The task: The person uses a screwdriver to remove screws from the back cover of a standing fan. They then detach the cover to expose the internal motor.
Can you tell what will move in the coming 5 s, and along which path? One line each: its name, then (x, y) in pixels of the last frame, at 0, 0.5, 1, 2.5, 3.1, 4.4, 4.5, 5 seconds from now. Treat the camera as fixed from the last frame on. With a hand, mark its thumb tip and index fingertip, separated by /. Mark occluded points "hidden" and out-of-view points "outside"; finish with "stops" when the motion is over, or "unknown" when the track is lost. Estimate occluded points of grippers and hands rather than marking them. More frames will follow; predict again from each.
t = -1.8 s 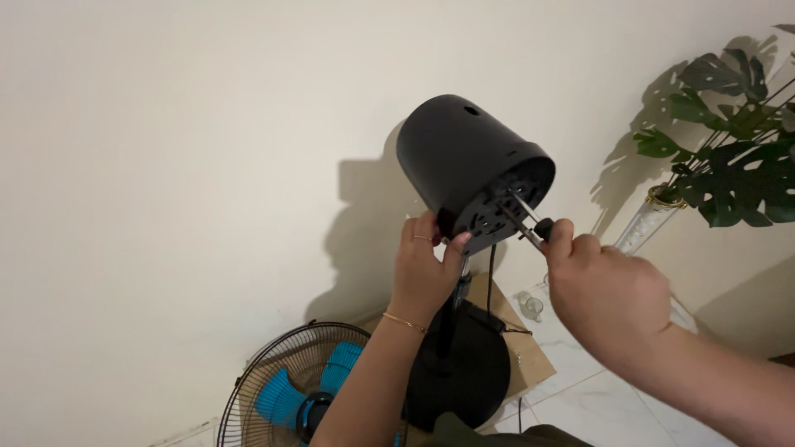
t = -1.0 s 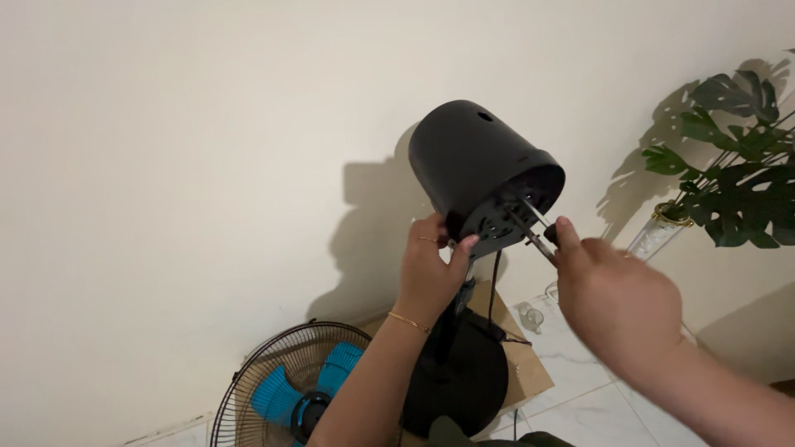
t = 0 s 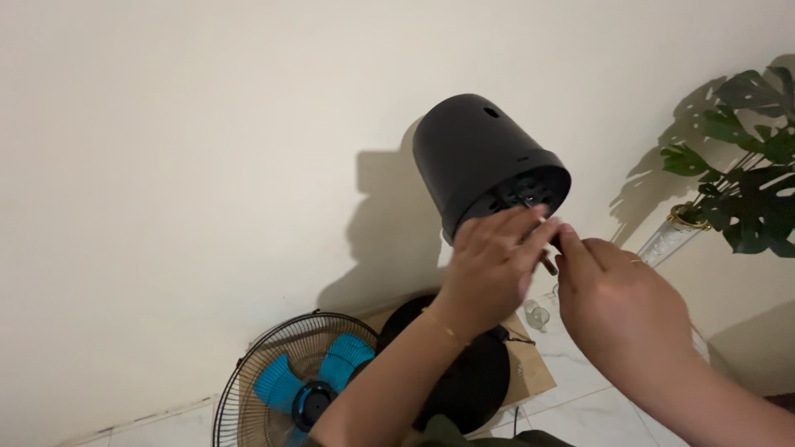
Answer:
black-handled screwdriver: (556, 236) (570, 256) (573, 245) (561, 250) (560, 238) (531, 244) (526, 240) (535, 240)
left hand: (529, 248)/(552, 222) (553, 241)/(564, 221) (549, 261)/(541, 249) (554, 221)/(588, 244) (555, 226)/(578, 234) (521, 230)/(542, 247) (527, 230)/(542, 244) (523, 232)/(549, 252)
right hand: (563, 262)/(562, 232) (594, 251)/(570, 297) (583, 281)/(595, 271) (577, 298)/(590, 258) (584, 282)/(590, 250) (562, 299)/(541, 277) (552, 301)/(536, 283) (561, 295)/(542, 279)

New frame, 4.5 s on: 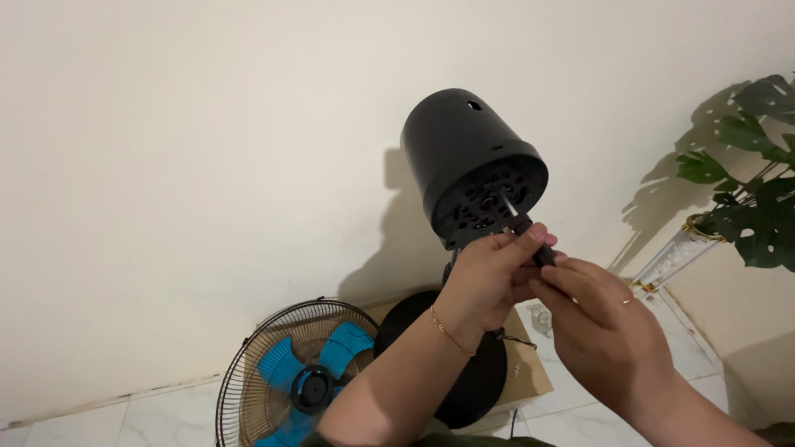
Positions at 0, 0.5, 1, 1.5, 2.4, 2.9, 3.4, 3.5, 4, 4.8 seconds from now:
left hand: (534, 228)/(549, 244) (529, 230)/(555, 252) (524, 232)/(558, 245) (521, 227)/(560, 230) (520, 226)/(543, 237) (521, 227)/(542, 239) (523, 229)/(544, 242) (531, 234)/(548, 244) (523, 240)/(550, 245) (516, 240)/(540, 254)
right hand: (554, 299)/(539, 280) (563, 293)/(545, 275) (564, 286)/(556, 269) (555, 284)/(562, 262) (546, 299)/(534, 277) (558, 287)/(539, 267) (562, 285)/(547, 269) (560, 288)/(547, 270) (549, 279)/(561, 263) (560, 293)/(549, 284)

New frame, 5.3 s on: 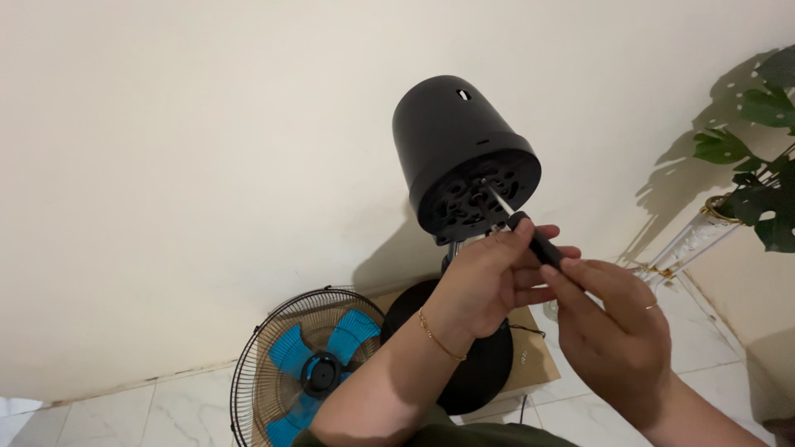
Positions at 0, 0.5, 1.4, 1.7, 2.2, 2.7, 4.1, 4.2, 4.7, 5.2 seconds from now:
black-handled screwdriver: (529, 232) (531, 231) (523, 235) (524, 236) (529, 242) (536, 255) (511, 258) (509, 258) (504, 261) (502, 261)
left hand: (518, 225)/(550, 238) (521, 222)/(555, 230) (521, 231)/(545, 241) (521, 234)/(552, 240) (533, 240)/(552, 255) (555, 280)/(550, 284) (433, 223)/(410, 201) (441, 226)/(416, 205) (452, 226)/(417, 207) (455, 225)/(420, 206)
right hand: (564, 284)/(549, 267) (552, 280)/(557, 263) (549, 300)/(534, 284) (549, 287)/(556, 273) (551, 305)/(553, 293) (570, 308)/(565, 271) (535, 294)/(545, 274) (529, 294)/(541, 275) (520, 299)/(532, 286) (516, 296)/(528, 282)

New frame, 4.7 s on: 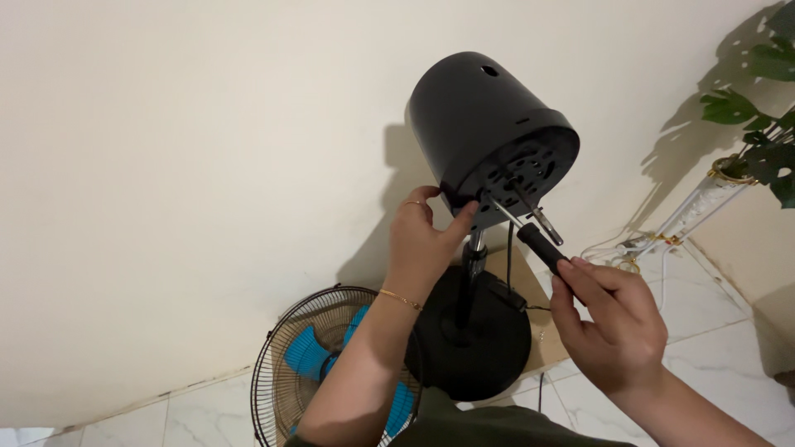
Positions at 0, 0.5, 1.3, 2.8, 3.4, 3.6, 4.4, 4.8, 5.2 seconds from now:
black-handled screwdriver: (535, 241) (534, 241) (516, 241) (507, 231) (509, 232) (506, 230) (490, 242) stops
left hand: (475, 209)/(436, 193) (478, 208)/(440, 192) (474, 200)/(450, 195) (475, 195)/(451, 206) (477, 198)/(451, 210) (478, 195)/(451, 204) (472, 228)/(490, 245) (469, 236)/(492, 246) (492, 229)/(502, 253)
right hand: (555, 278)/(568, 264) (551, 275)/(564, 260) (556, 271)/(532, 249) (507, 245)/(502, 262) (510, 249)/(505, 272) (523, 261)/(531, 266) (507, 269)/(497, 238) (517, 264)/(492, 282) (491, 275)/(491, 289)

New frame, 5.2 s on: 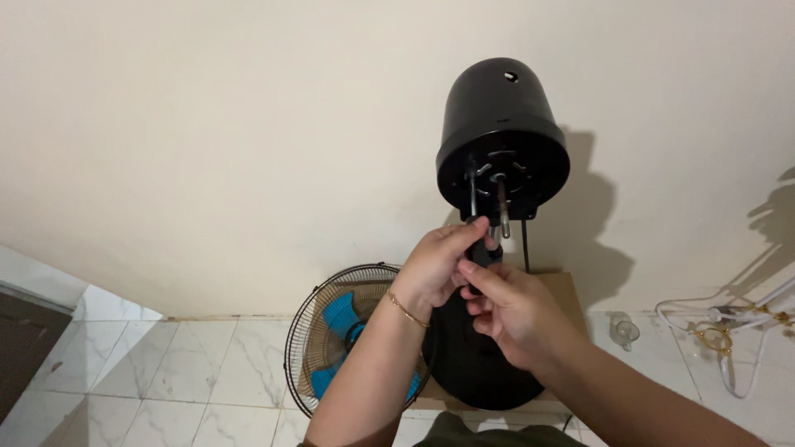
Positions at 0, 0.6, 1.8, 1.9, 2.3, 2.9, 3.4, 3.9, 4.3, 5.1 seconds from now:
right hand: (470, 262)/(470, 276) (480, 262)/(475, 274) (475, 267)/(477, 275) (474, 266)/(471, 275) (486, 261)/(472, 271) (481, 256)/(469, 270) (486, 257)/(479, 272) (498, 258)/(474, 261) (500, 265)/(472, 264) (476, 256)/(472, 265)

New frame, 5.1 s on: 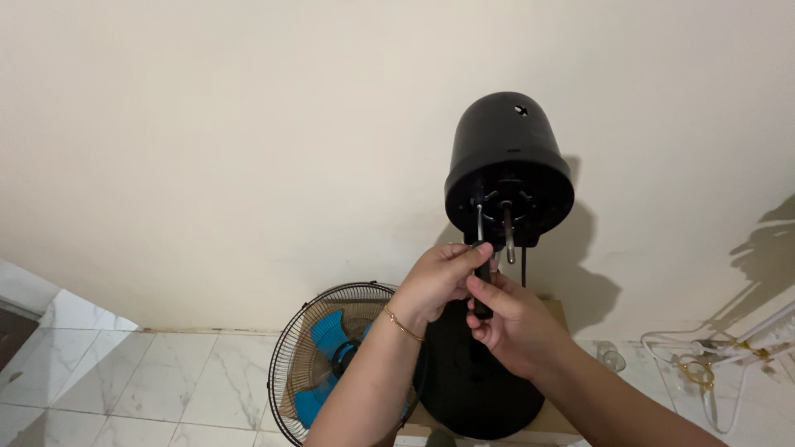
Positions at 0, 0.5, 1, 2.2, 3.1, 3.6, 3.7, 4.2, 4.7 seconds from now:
left hand: (484, 245)/(491, 266) (482, 241)/(485, 267) (474, 242)/(488, 263) (480, 236)/(475, 264) (473, 241)/(492, 255) (479, 251)/(491, 269) (477, 243)/(494, 261) (471, 244)/(489, 255) (469, 213)/(486, 225)
right hand: (475, 276)/(470, 284) (492, 279)/(478, 286) (493, 277)/(478, 282) (491, 276)/(478, 280) (507, 285)/(473, 276) (494, 278)/(480, 287) (510, 282)/(478, 285) (495, 284)/(471, 283) (483, 289)/(476, 282)

